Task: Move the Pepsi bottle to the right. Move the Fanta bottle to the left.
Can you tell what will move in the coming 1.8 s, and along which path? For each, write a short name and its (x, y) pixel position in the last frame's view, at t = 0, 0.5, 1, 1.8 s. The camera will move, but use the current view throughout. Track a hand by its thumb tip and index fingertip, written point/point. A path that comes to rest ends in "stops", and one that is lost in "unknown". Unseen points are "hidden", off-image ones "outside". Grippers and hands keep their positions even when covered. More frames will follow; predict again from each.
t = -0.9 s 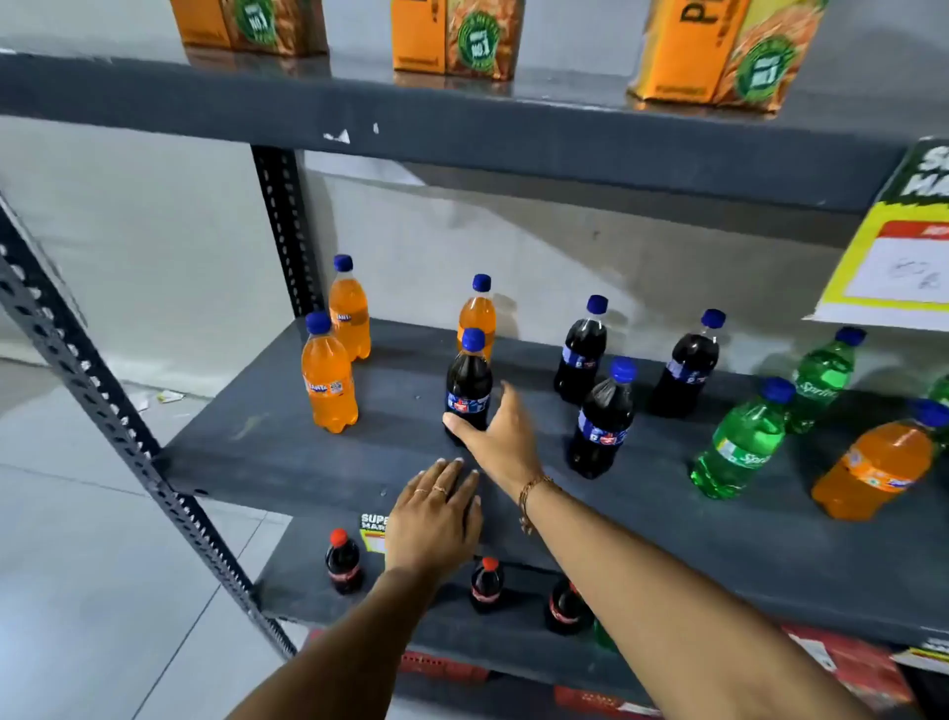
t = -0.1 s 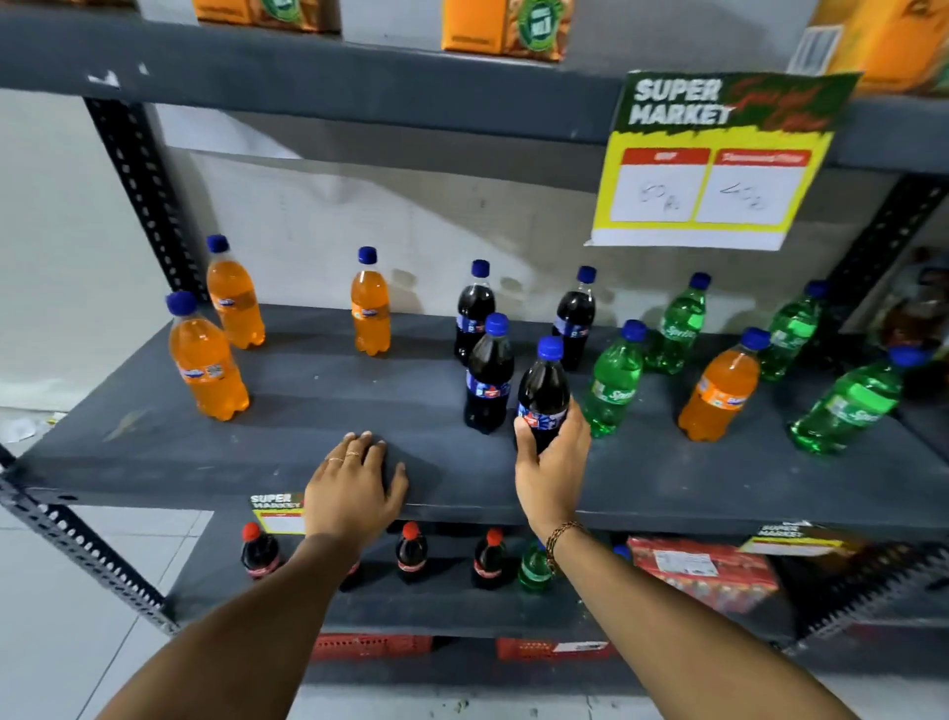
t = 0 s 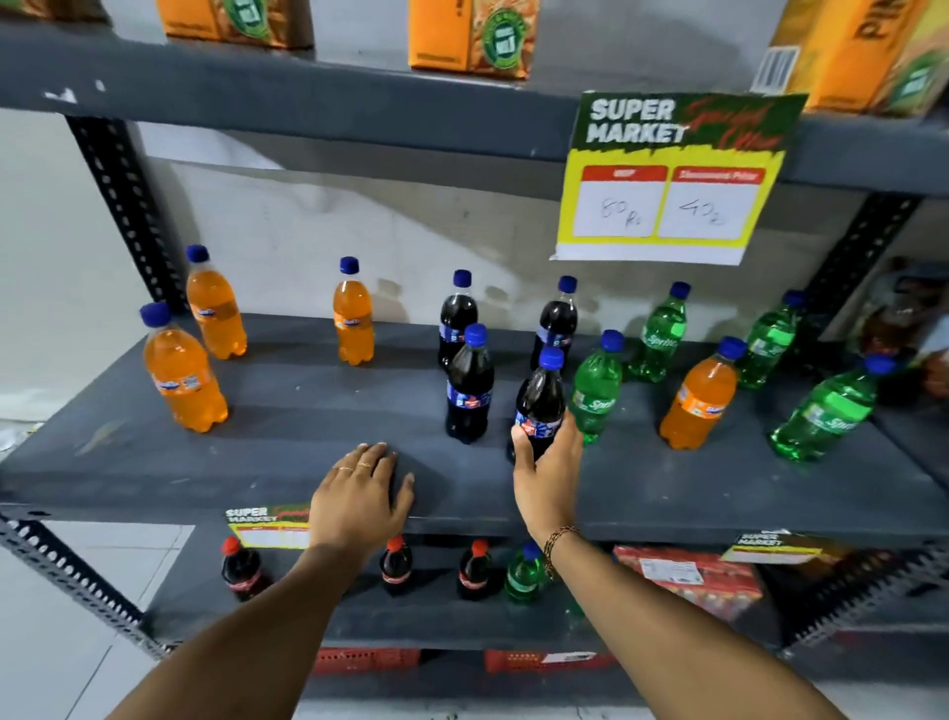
orange Fanta bottle: (700, 398) (700, 398) (681, 412) (363, 399)
left hand: (407, 481)/(383, 476) (467, 485)/(446, 474) (465, 488)/(447, 475) (328, 463)/(330, 469)
right hand: (516, 427)/(553, 406) (672, 430)/(696, 437) (644, 440)/(682, 430) (336, 436)/(382, 417)

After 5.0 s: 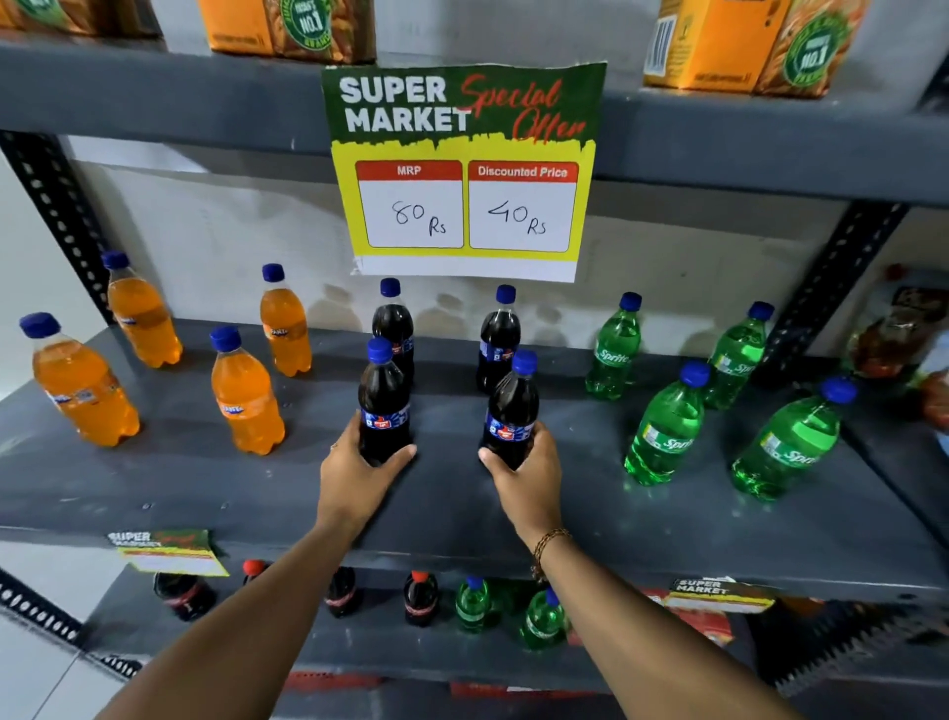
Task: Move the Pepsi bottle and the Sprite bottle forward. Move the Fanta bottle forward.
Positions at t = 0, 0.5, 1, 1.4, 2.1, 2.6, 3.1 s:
orange Fanta bottle: (246, 396) (246, 396) (246, 396) (246, 396) (246, 396) (272, 394) (274, 398)
green Sprite bottle: (666, 428) (666, 428) (666, 428) (657, 425) (634, 437) stops
orange Fanta bottle: (83, 386) (83, 386) (83, 386) (83, 386) (83, 386) (83, 386) outside
left hand: (413, 446)/(378, 410) (414, 449)/(363, 416) (539, 465)/(503, 420) (529, 456)/(501, 424) (375, 453)/(369, 464) (133, 427)/(57, 413) (116, 424)/(81, 404)
right hand: (480, 454)/(509, 429) (481, 455)/(526, 420) (626, 461)/(699, 449) (622, 456)/(670, 443) (418, 501)/(427, 493) (210, 436)/(275, 399) (208, 437)/(282, 404)

